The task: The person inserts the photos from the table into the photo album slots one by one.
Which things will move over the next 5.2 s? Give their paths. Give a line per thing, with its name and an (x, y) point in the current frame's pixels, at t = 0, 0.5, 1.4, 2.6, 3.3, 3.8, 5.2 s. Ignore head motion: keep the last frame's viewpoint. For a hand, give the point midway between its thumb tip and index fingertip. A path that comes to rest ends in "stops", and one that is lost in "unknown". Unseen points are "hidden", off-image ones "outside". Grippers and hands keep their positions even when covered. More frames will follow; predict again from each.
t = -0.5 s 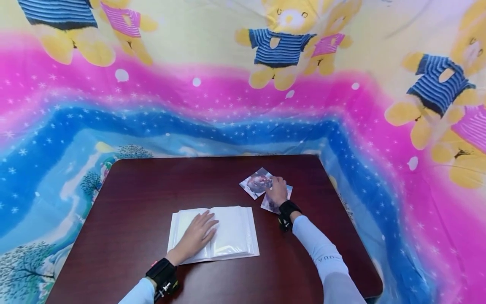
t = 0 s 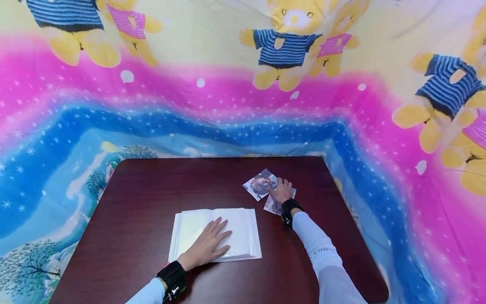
photo of reddish-brown animal: (260, 184) (260, 184) (234, 215) (230, 184) (230, 191) (231, 194) (228, 219)
left hand: (231, 240) (231, 240) (221, 216) (229, 225) (230, 224) (230, 224) (235, 248)
right hand: (274, 183) (275, 178) (244, 191) (239, 189) (241, 196) (241, 196) (235, 200)

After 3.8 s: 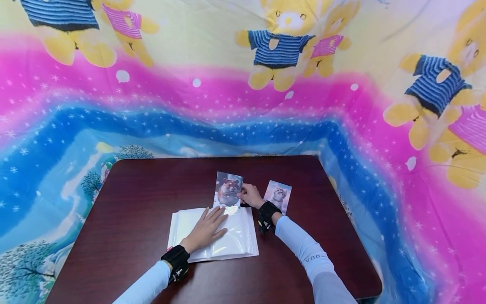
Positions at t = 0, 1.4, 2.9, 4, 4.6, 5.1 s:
photo of reddish-brown animal: (228, 193) (225, 217) (225, 222) hidden hidden hidden
left hand: (227, 223) (232, 246) (227, 224) (195, 226) (229, 235) (230, 237)
right hand: (237, 195) (232, 199) (233, 199) (236, 223) (278, 200) (286, 200)

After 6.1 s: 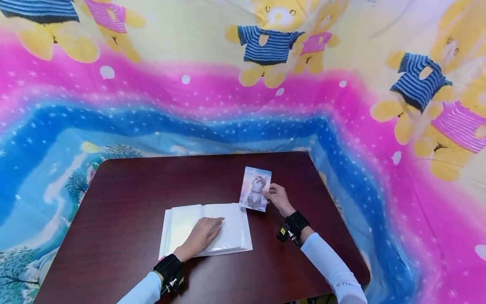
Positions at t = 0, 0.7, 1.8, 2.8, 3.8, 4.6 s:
pastel photo of grey kitten: (255, 189) (226, 212) (226, 178) (220, 188) (219, 212) (217, 223)
left hand: (223, 224) (214, 217) (220, 224) (220, 224) (219, 225) (223, 226)
right hand: (264, 192) (236, 212) (241, 178) (231, 175) (224, 193) (223, 204)

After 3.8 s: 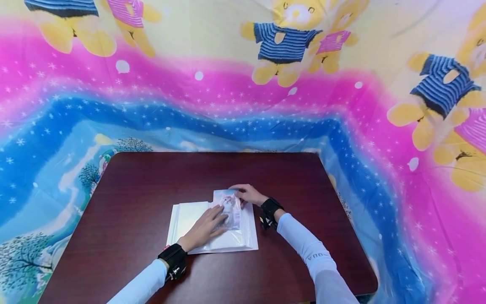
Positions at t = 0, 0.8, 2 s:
pastel photo of grey kitten: (227, 210) (225, 221) (228, 220)
left hand: (227, 223) (231, 224) (177, 208)
right hand: (232, 192) (231, 202) (237, 225)

